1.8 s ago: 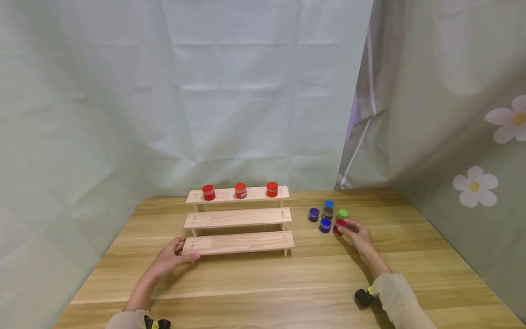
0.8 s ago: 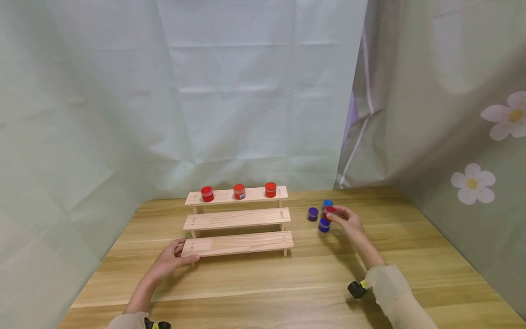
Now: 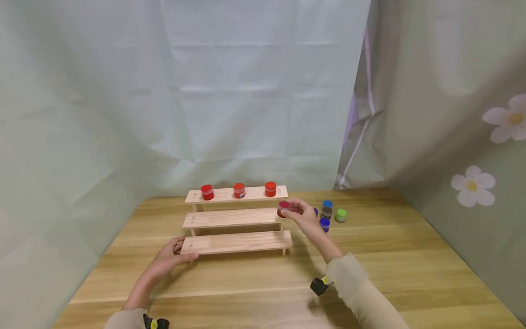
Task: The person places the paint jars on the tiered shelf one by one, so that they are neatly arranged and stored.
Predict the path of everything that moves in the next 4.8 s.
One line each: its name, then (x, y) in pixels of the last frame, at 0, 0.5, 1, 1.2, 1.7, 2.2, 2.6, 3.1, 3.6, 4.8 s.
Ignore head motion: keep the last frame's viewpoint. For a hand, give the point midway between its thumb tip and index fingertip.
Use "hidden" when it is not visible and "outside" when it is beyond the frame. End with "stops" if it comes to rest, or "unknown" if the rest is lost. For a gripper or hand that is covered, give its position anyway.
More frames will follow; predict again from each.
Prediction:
dark red paint jar: (284, 209) (251, 208) (225, 203) (217, 204) (205, 216) stops
right hand: (275, 207) (241, 206) (216, 200) (207, 202) (195, 214) (194, 215) (194, 214) (198, 211) (208, 206) (260, 205)

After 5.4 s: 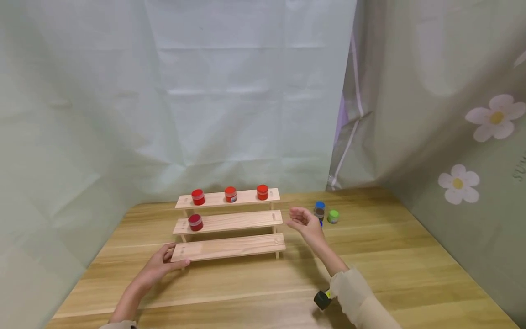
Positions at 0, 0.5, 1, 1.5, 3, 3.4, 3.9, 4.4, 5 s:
royal blue paint jar: (316, 226) (316, 226) (316, 226) (316, 226) (314, 223) (307, 215) (282, 209) (253, 210) (234, 218)
right hand: (280, 216) (297, 221) (311, 221) (312, 221) (307, 221) (299, 214) (273, 208) (243, 210) (224, 216)

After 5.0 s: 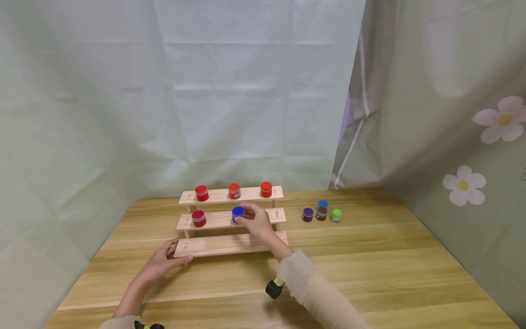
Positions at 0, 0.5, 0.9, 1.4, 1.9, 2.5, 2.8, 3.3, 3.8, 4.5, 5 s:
right hand: (227, 213) (224, 214) (223, 214) (227, 211) (236, 212) (255, 213) (271, 212) (297, 216) (322, 210) (332, 209) (330, 213)

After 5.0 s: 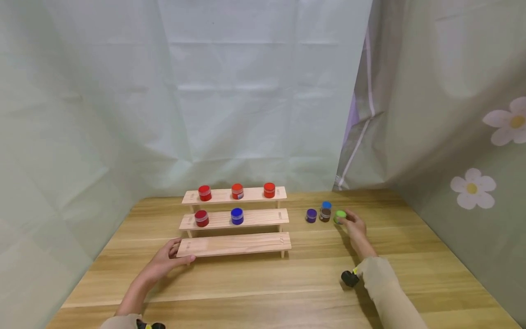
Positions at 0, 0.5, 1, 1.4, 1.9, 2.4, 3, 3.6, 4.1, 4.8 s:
lime green paint jar: (340, 217) (340, 217) (340, 216) (340, 218) (335, 215) (314, 208) (279, 211) (273, 213) stops
right hand: (334, 215) (333, 215) (333, 216) (333, 216) (327, 212) (305, 205) (270, 208) (264, 209) stops

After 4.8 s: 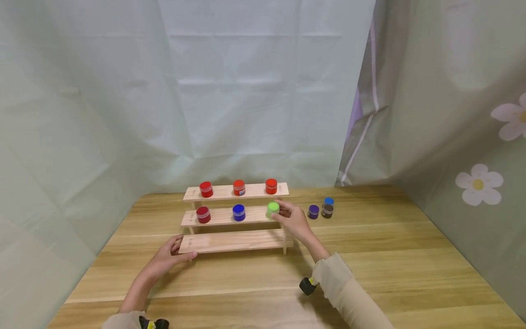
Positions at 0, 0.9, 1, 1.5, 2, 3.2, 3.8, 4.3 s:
purple paint jar: (313, 212) (313, 212) (313, 212) (313, 212) (313, 212) (309, 209) (304, 192) (284, 194)
right hand: (264, 208) (281, 206) (287, 206) (309, 209) (308, 209) (301, 206) (296, 191) (274, 191)

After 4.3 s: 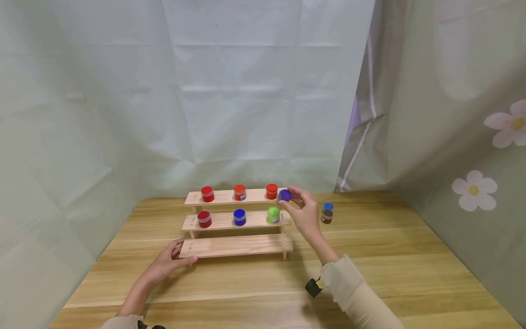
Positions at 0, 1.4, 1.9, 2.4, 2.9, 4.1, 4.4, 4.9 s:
purple paint jar: (284, 197) (212, 240) (206, 245) stops
right hand: (274, 195) (201, 239) (193, 243) (193, 243) (196, 243) (233, 217) (257, 207) (290, 205)

